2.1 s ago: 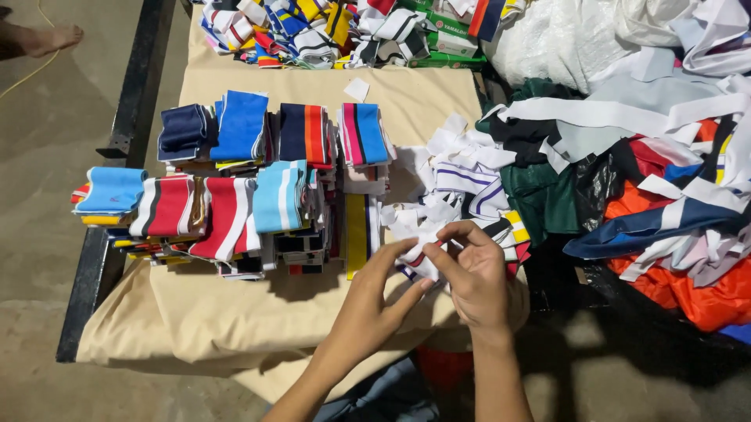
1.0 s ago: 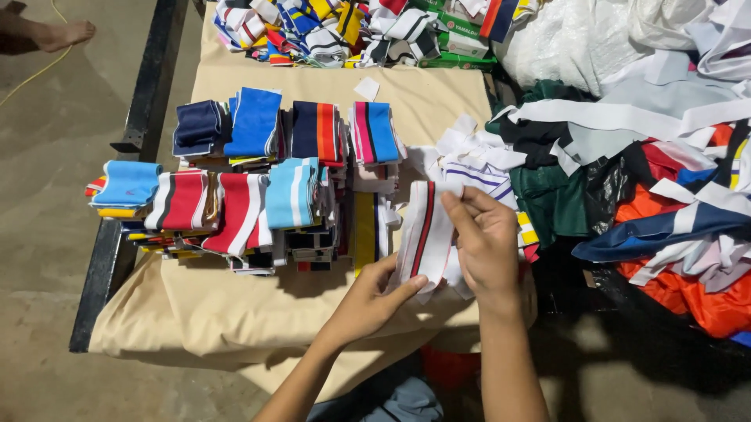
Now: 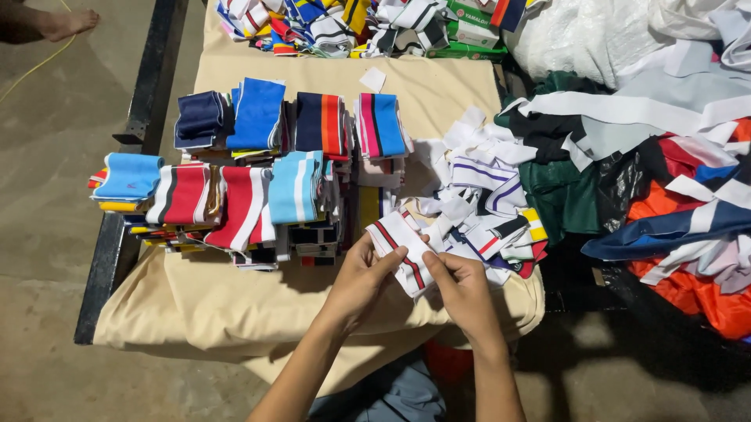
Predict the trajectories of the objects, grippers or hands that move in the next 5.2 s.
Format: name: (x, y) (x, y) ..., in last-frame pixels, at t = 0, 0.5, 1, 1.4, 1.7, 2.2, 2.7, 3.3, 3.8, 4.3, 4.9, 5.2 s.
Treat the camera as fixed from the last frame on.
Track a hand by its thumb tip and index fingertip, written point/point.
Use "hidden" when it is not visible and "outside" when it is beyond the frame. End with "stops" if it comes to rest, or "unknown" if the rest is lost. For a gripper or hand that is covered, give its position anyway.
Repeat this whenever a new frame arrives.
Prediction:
white fabric strip with red and black stripe: (401, 252) (403, 253) (400, 246) (399, 244) (398, 244) (399, 243) (406, 243) (440, 236) (449, 235) (424, 242) stops
left hand: (412, 244)/(405, 239) (397, 233)/(395, 231) (406, 250)/(396, 235) (404, 245)/(394, 220) (408, 262)/(388, 229) (416, 263)/(391, 229) (413, 239)/(392, 228) (385, 200)/(391, 197) (382, 200)/(387, 188) (412, 218)/(411, 206) (426, 246)/(428, 217) (427, 259)/(426, 222)
right hand: (426, 256)/(428, 288) (429, 274)/(433, 274) (428, 262)/(430, 264) (424, 264)/(429, 259) (428, 258)/(428, 260) (428, 263)/(432, 256) (433, 257)/(433, 257) (506, 275)/(507, 265) (530, 258)/(529, 264) (458, 244)/(455, 246) (429, 225)/(426, 232) (425, 226)/(421, 234)

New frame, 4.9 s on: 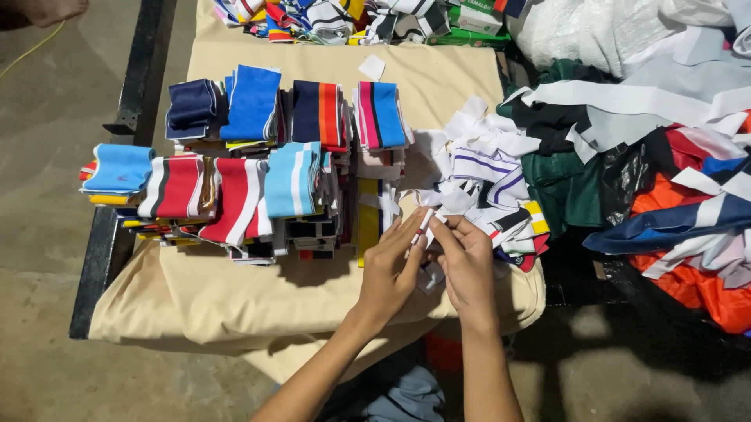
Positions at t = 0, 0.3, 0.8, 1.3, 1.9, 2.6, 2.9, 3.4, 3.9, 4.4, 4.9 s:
white fabric strip with red and black stripe: (427, 232) (425, 234) (415, 244) (422, 244) (410, 244) (370, 249) (264, 220) (179, 185) (170, 185) (166, 180) (166, 180)
left hand: (427, 238)/(429, 209) (427, 251)/(426, 214) (423, 266)/(420, 194) (416, 237)/(424, 238) (406, 241)/(416, 238) (357, 272)/(344, 238) (232, 255)/(236, 245) (153, 213)/(141, 203) (147, 231)/(120, 203) (413, 274)/(419, 262) (468, 192)/(477, 160)
right hand: (429, 217)/(427, 223) (425, 217)/(421, 226) (426, 252)/(417, 244) (424, 205)/(422, 203) (408, 272)/(411, 267) (379, 243)/(378, 232) (250, 209)/(256, 204) (160, 174)/(162, 160) (157, 178)/(168, 170) (437, 238)/(437, 244) (469, 240)/(473, 227)

